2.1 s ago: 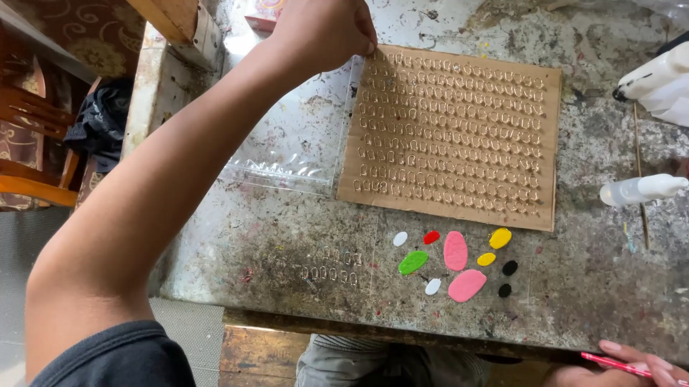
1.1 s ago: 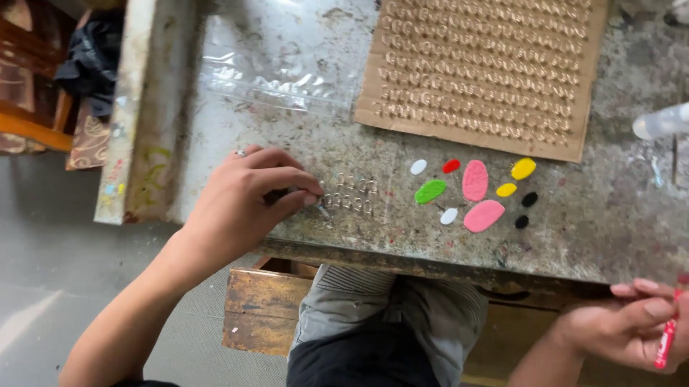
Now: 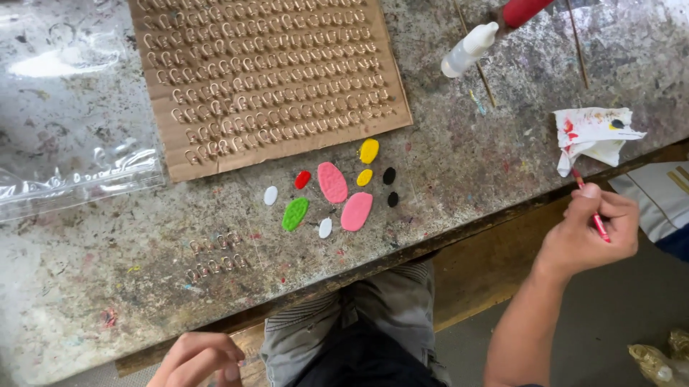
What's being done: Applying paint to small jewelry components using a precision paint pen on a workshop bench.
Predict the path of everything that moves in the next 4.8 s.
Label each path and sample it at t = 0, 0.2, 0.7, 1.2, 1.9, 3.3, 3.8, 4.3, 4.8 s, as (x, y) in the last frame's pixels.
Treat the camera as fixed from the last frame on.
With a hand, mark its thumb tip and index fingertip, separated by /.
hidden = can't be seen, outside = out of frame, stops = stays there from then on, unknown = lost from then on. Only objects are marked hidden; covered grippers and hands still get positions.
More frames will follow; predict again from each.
red fine-tipped paint brush: (590, 206) (589, 217) (486, 227) (451, 209) (446, 211) (339, 319) (333, 321) stops
small gold earring: (221, 309) (238, 315) (279, 331) (281, 324) (277, 316) (281, 307) stops
left hand: (234, 349)/(243, 375) (251, 350)/(254, 359) (271, 329)/(266, 333) (272, 318)/(267, 328) (265, 313)/(260, 317) (261, 316)/(264, 308) stops
right hand: (597, 185)/(589, 209) (599, 202)/(593, 202) (457, 215)/(463, 209) (418, 204)/(421, 198) (410, 204)/(416, 200) (295, 317)/(304, 312) (294, 322)/(298, 313) (293, 320)/(299, 314) (295, 327)/(301, 315)

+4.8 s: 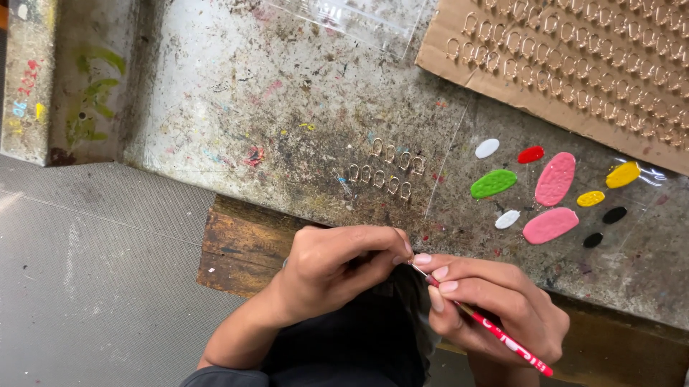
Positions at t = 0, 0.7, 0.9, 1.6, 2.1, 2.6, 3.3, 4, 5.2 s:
right hand: (431, 294)/(444, 287) (429, 294)/(444, 287) (430, 295)/(442, 287) (430, 297)/(443, 287) (430, 295)/(444, 287) (432, 295)/(445, 286) (429, 295)/(441, 289) (430, 294)/(443, 288) (445, 303)/(464, 299)

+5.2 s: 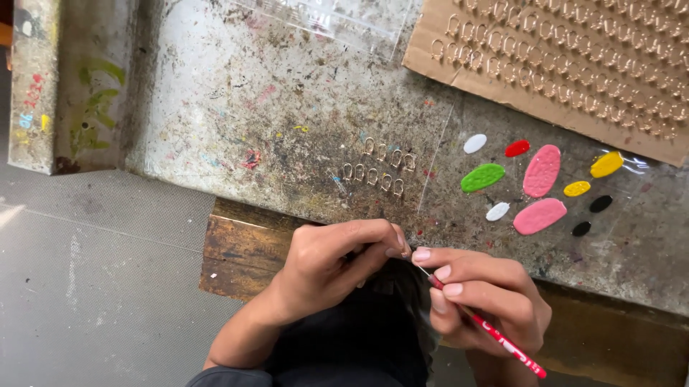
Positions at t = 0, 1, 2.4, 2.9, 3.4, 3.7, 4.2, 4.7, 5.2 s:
red fine-tipped paint brush: (483, 324) outside (666, 292) (618, 191) (605, 178) (609, 179) (657, 241) (478, 294) (468, 294)
small gold earring: (407, 255) (381, 245) (403, 254) (404, 255) (394, 247) (394, 245) (393, 242) stops
left hand: (390, 249)/(395, 243) (372, 236)/(372, 240) (393, 248)/(393, 256) (395, 253)/(390, 257) (388, 250)/(374, 254) (385, 248)/(371, 252) (385, 246)/(371, 250) (381, 247)/(370, 246) (381, 245)/(366, 246)
right hand: (439, 295)/(457, 290) outside (614, 254)/(641, 260) (569, 165)/(580, 166) (552, 153)/(566, 154) (551, 151)/(566, 153) (576, 207)/(590, 208) (427, 258)/(438, 262) (423, 263)/(429, 263)

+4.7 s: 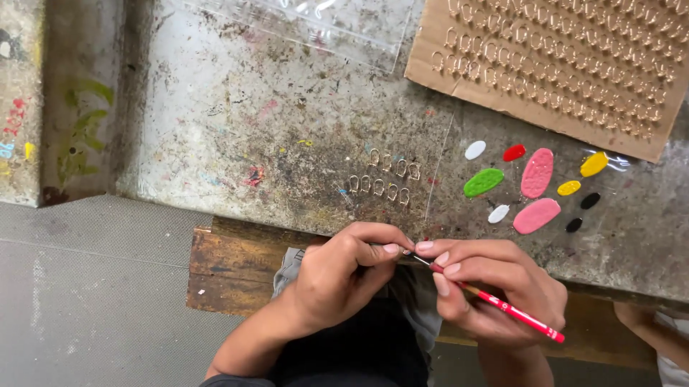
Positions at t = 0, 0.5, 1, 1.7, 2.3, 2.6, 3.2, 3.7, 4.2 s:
red fine-tipped paint brush: (492, 300) (482, 300) (479, 298) stops
right hand: (438, 267)/(450, 271) (436, 272)/(441, 272) (434, 276)/(440, 271) (432, 273)/(440, 271) (430, 275)/(441, 271) stops

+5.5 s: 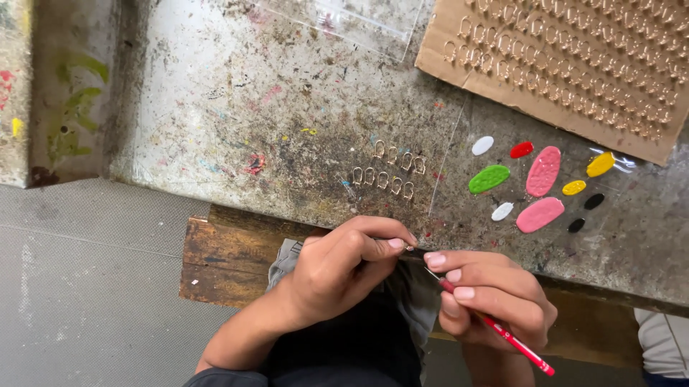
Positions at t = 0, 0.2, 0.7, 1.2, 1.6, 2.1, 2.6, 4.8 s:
red fine-tipped paint brush: (491, 322) (510, 337) (538, 320) (676, 326) outside outside (534, 294) hidden
small gold earring: (410, 247) (412, 248) (413, 251) (402, 252) (383, 242) (385, 241) (400, 255) (446, 26)
left hand: (393, 253)/(386, 255) (396, 253)/(387, 258) (404, 256)/(390, 264) (397, 254)/(395, 255) (379, 240)/(373, 241) (380, 236)/(380, 236) (393, 250)/(395, 253) (438, 15)/(441, 13)
right hand: (448, 297)/(466, 293) (474, 303)/(489, 308) (549, 356)/(557, 305) (681, 306)/outside outside outside (532, 292)/(525, 282) (448, 277)/(469, 276)

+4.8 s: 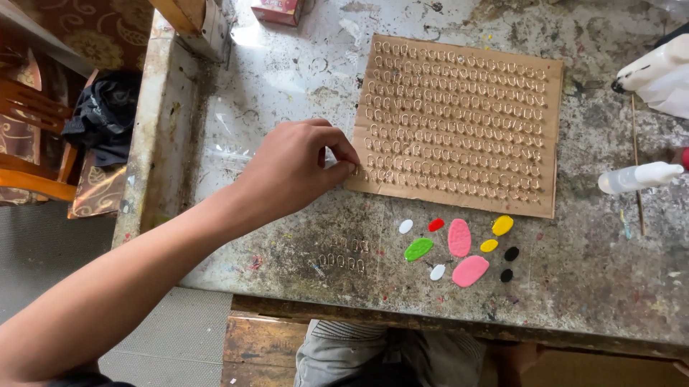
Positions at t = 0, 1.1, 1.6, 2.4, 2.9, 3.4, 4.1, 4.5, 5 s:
red fine-tipped paint brush: hidden hidden hidden hidden hidden (570, 378) outside outside (670, 371)
small gold earring: (323, 260) (323, 260) (323, 260) (323, 260) (325, 255) (318, 272) (296, 273) (289, 264) (303, 285)
left hand: (347, 168)/(351, 164) (346, 159)/(350, 159) (350, 165)/(352, 164) (308, 255)/(314, 244) (316, 259)/(319, 257) (308, 267)/(315, 267) (286, 271)/(288, 270) (275, 264)/(280, 265) (283, 290)/(290, 290)
right hand: (482, 354)/(507, 351) (511, 321)/(513, 331) (509, 323)/(512, 330) (511, 325)/(513, 330) (516, 319)/(508, 331) (568, 369)/(557, 353) outside outside (666, 336)/(668, 334)

